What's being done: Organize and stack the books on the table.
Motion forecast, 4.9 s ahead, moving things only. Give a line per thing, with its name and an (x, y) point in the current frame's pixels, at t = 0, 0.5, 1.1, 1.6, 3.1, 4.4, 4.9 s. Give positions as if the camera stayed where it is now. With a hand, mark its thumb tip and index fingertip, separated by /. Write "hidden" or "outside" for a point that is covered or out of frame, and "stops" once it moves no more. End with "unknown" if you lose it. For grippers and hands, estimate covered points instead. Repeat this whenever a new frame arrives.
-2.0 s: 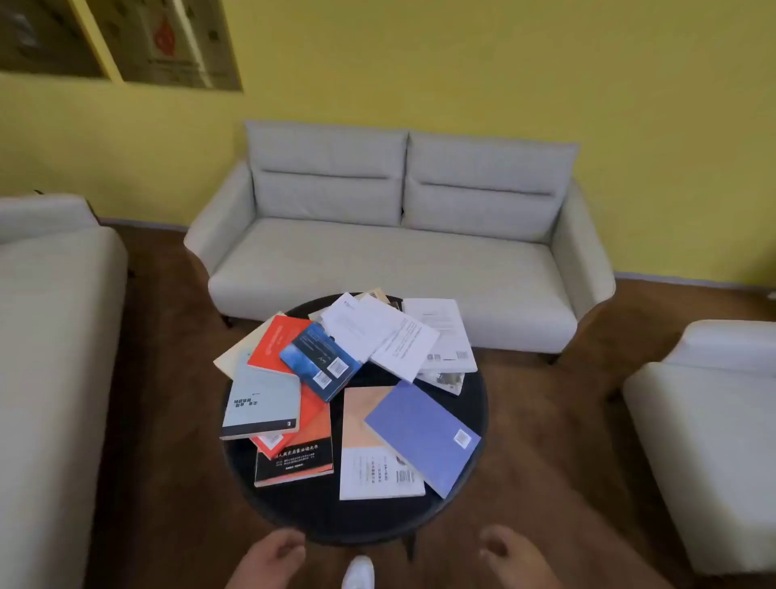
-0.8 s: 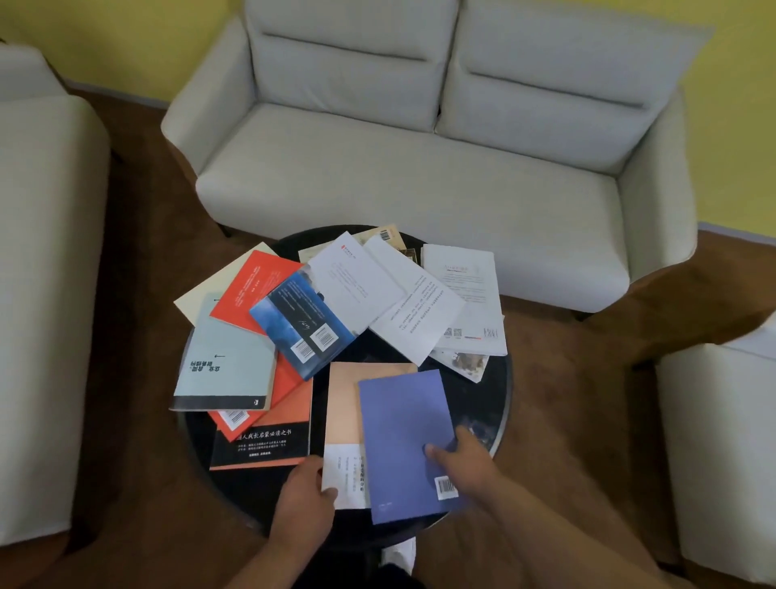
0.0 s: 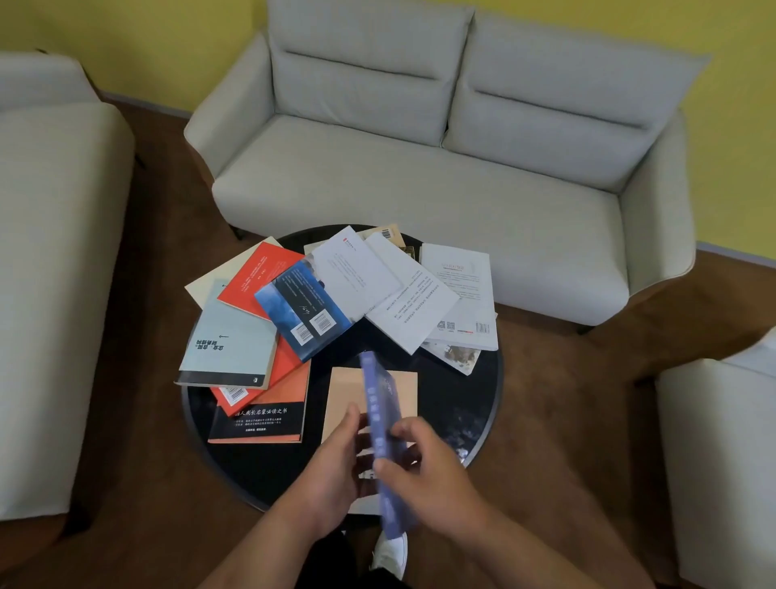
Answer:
purple book: (383, 440) (375, 450) (370, 434) (370, 411) (366, 383) (366, 383) hidden
blue and white book: (327, 293) (327, 293) (327, 293) (327, 293) (323, 362) (364, 491) hidden
white book with scales drawing: (407, 295) (407, 295) (407, 295) (407, 295) (446, 323) (373, 421) (376, 432)
left hand: (358, 406)/(396, 419) (351, 442)/(351, 428) (326, 456)/(327, 431) (334, 439)/(330, 424) (297, 360)/(298, 362) (349, 411)/(359, 389) (344, 440)/(343, 404)
right hand: (375, 460)/(384, 441) (412, 433)/(411, 423) (409, 442)/(398, 434) (407, 429)/(410, 412) (459, 315)/(458, 308) (427, 419)/(414, 380) (415, 423)/(411, 385)

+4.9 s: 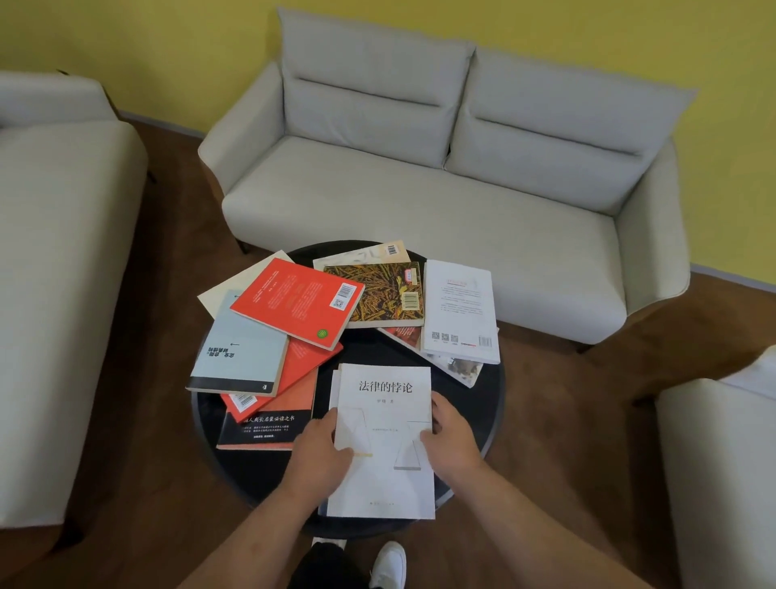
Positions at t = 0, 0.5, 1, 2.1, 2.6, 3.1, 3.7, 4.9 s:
white book with scales drawing: (382, 441) (373, 436) (372, 435) (378, 425) (377, 426) (375, 390) stops
pale blue book with black stripe: (240, 347) (240, 347) (240, 347) (240, 347) (240, 347) (240, 347) (248, 348) (348, 465)
red book with dog cover: (298, 304) (298, 304) (298, 304) (298, 304) (298, 304) (298, 304) (267, 262) (517, 399)
left hand: (350, 448)/(350, 413) (347, 442)/(350, 412) (320, 474)/(359, 488) (337, 445)/(349, 434) (343, 446)/(352, 432) (257, 369)/(262, 374) (227, 353)/(209, 349) (290, 471)/(329, 434)
right hand: (420, 432)/(416, 395) (408, 445)/(398, 414) (356, 366)/(373, 351) (410, 437)/(405, 426) (403, 441)/(413, 392) (371, 380)/(369, 351) (330, 306)/(344, 288) (523, 414)/(516, 406)

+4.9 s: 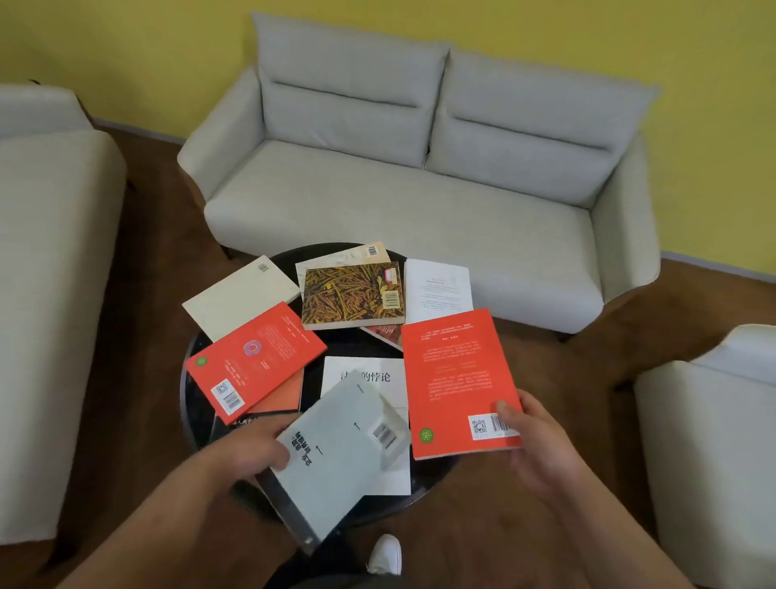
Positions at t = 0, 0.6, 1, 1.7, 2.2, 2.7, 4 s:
pale blue book with black stripe: (333, 459) (354, 429) (366, 427) (363, 448) hidden hidden hidden
red book with dog cover: (462, 383) (451, 399) (451, 386) (384, 396) (379, 419) (364, 431) (361, 425)
red book with circle emblem: (255, 361) (255, 361) (255, 361) (255, 361) (255, 361) (255, 361) (255, 343)
left hand: (278, 468)/(315, 430) (346, 441)/(310, 404) (365, 443)/(349, 396) (384, 370)/(389, 369) (345, 397)/(341, 394) (345, 425)/(341, 405) (273, 343)/(264, 335)
right hand: (495, 401)/(489, 394) (482, 412)/(476, 393) (475, 400)/(475, 370) (394, 468)/(381, 400) (395, 408)/(401, 403) (396, 434)/(403, 436) (380, 340)/(373, 323)

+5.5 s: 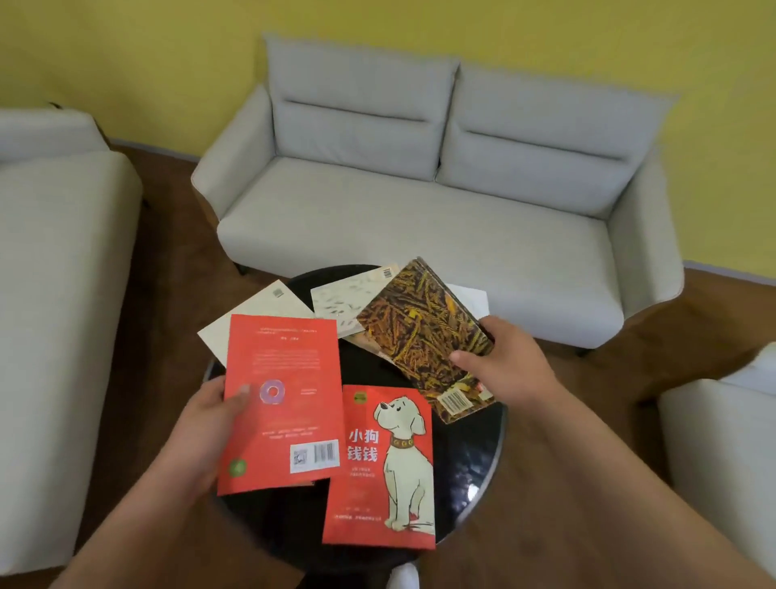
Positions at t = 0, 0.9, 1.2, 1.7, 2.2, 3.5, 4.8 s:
red book with circle emblem: (281, 401) (377, 464) (378, 468) (356, 401) stops
brown twig-patterned book: (430, 340) (483, 430) (466, 434) (406, 418) (391, 461) (388, 459) (399, 499)
plain cream book: (252, 310) (252, 310) (252, 310) (252, 310) (252, 310) (252, 310) (258, 325)
left hand: (249, 383)/(261, 384) (350, 456)/(347, 453) (349, 459)/(336, 456) (415, 405)/(416, 396) (374, 434)/(372, 432) (361, 462)/(346, 428) (240, 327)/(220, 318)
right hand: (451, 351)/(462, 342) (521, 455)/(521, 450) (510, 453)/(501, 449) (423, 517)/(419, 459) (425, 456)/(420, 458) (404, 463)/(431, 396) (392, 312)/(406, 303)

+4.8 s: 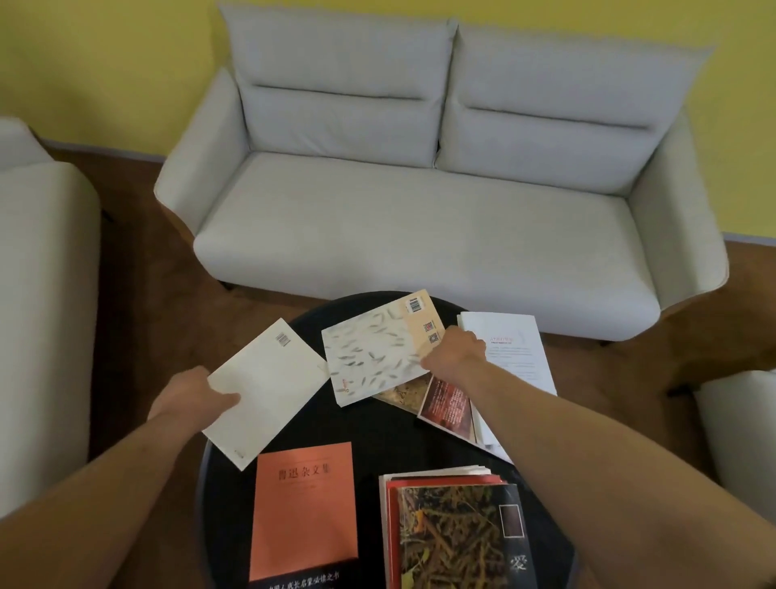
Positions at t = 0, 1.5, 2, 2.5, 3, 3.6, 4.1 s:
plain cream book: (261, 391) outside outside outside outside outside hidden
book with fish cover: (384, 347) (706, 555) (677, 569) (705, 543) outside outside outside
left hand: (238, 398)/(211, 389) outside outside/(449, 573) outside/(460, 559) outside outside/(428, 533) outside/(422, 541)
right hand: (427, 359)/(441, 344) outside/(771, 503) outside/(745, 493) outside/(737, 530) outside outside/(515, 569) outside/(500, 569)

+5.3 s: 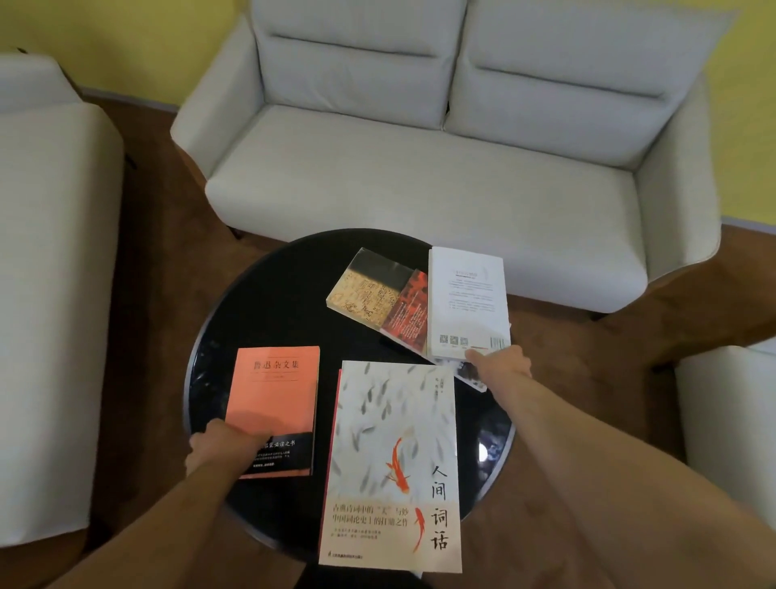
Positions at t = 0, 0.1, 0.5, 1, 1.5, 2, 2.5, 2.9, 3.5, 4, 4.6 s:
orange book with black band: (272, 409) (272, 411) (266, 406) (266, 416) (404, 488) (423, 561) (423, 561) (335, 514) (341, 429) hidden hidden
white book with sketched head: (468, 305) (470, 309) (492, 321) (612, 382) outside hidden hidden outside outside outside outside
left hand: (271, 427)/(224, 435) (271, 436)/(232, 446) (254, 420)/(248, 418) (230, 451)/(238, 401) (369, 417)/(378, 395) (393, 390)/(428, 386) (394, 464)/(398, 432) (293, 474)/(305, 474) (357, 401)/(351, 371) (340, 414)/(362, 404) (347, 433)/(363, 411)
right hand: (461, 353)/(495, 354) (459, 352)/(489, 356) (492, 336)/(502, 337) (602, 356)/(608, 344) (655, 430)/(654, 413) (477, 527)/(476, 478) (469, 418)/(457, 426) (424, 406)/(416, 404) (453, 464)/(437, 448) (434, 446)/(437, 403) (426, 457)/(432, 403)

